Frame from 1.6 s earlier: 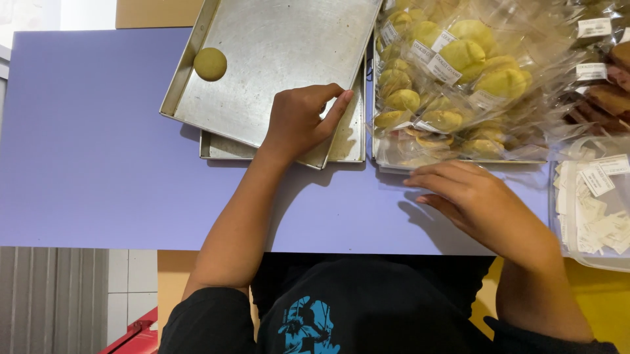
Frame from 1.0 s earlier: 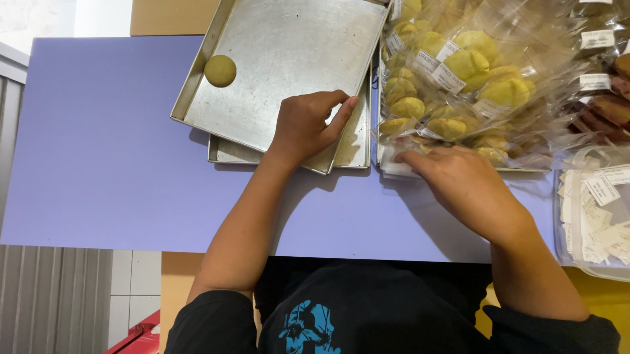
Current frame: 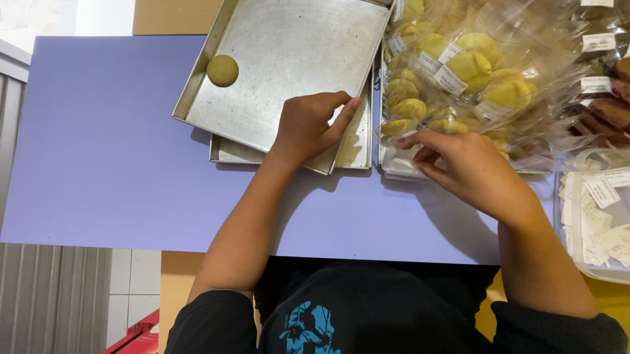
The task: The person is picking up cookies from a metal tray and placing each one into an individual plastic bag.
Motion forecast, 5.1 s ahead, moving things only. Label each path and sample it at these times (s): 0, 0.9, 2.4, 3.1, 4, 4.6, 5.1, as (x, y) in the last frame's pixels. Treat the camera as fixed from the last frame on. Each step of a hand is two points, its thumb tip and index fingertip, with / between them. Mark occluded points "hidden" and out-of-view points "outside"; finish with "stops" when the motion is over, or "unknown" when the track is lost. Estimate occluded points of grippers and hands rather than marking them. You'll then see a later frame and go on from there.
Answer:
clear plastic bag: (406, 159) (407, 160) (320, 95) (344, 96) (353, 92) (351, 99) (353, 110)
left hand: (355, 101)/(346, 112) (354, 102)/(346, 113) (320, 98)/(323, 121) (346, 100)/(361, 117) (354, 109)/(365, 122) (357, 111)/(359, 115) (360, 115)/(367, 108)
right hand: (417, 168)/(402, 149) (409, 172)/(407, 164) (355, 107)/(352, 120) (371, 108)/(370, 66) (372, 97)/(376, 94) (370, 120)/(370, 100) (373, 113)/(362, 104)

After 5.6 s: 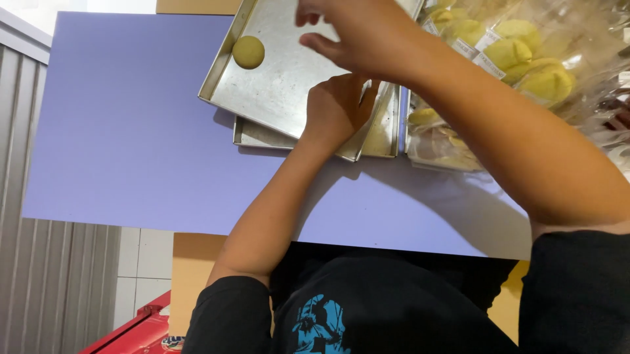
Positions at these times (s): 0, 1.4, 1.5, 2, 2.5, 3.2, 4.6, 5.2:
round green cookie: (248, 52) (450, 25) (477, 21) (450, 54) (442, 83) (423, 79) hidden (414, 93)
clear plastic bag: (367, 90) (394, 68) (395, 74) (395, 83) (396, 87) (403, 86) (398, 88) (408, 95)
left hand: (372, 81)/(361, 95) (384, 76)/(381, 79) (378, 76)/(383, 81) (384, 77)/(391, 78) (385, 74)/(392, 68) (390, 84)/(401, 68) (409, 101)/(410, 90) (411, 114)/(407, 94)

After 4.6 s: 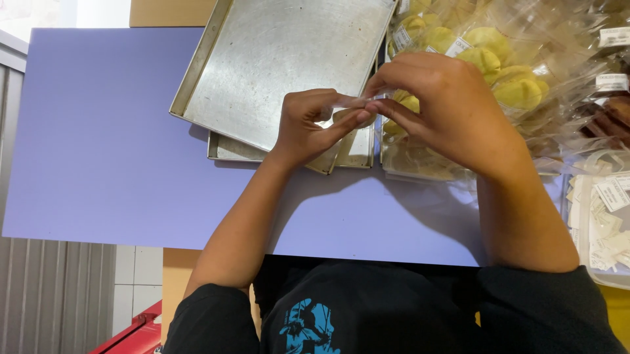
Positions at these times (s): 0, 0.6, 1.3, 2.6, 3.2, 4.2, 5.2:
round green cookie: hidden (367, 109) (338, 89) (325, 76) stops
clear plastic bag: (354, 102) (365, 109) (336, 86) (325, 74) stops
left hand: (367, 115)/(368, 103) (371, 128)/(368, 106) (348, 98)/(337, 110) (335, 77)/(313, 109) stops
right hand: (372, 102)/(375, 100) (394, 92)/(391, 96) (392, 43)/(400, 45) unknown

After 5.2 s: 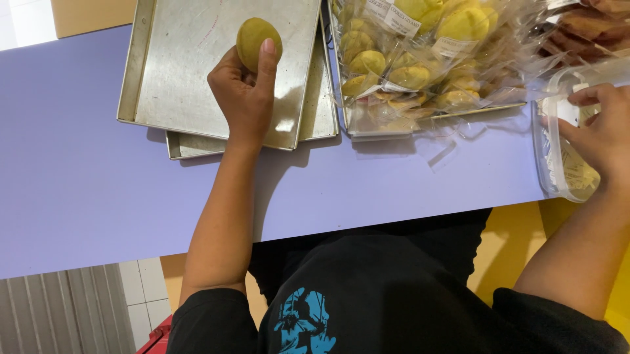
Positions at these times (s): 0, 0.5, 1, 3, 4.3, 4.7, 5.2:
round green cookie: (259, 44) (259, 44) (259, 45) (307, 66) (310, 76) (305, 73) (297, 73)
clear plastic bag: (259, 42) (259, 42) (259, 43) (309, 70) (311, 85) (305, 79) (299, 75)
small white paper label: hidden (575, 101) (569, 99) (319, 26) (314, 70) stops
left hand: (270, 44)/(257, 83) (271, 44)/(256, 84) (270, 44)/(258, 85) (312, 77)/(304, 59) (313, 89)/(310, 61) (313, 85)/(308, 69) (314, 84)/(297, 91)
right hand: (542, 119)/(573, 100) (559, 108)/(578, 99) (574, 97)/(584, 89) (333, 6)/(346, 13) (330, 59)/(337, 63) (311, 91)/(313, 53) (319, 72)/(307, 61)

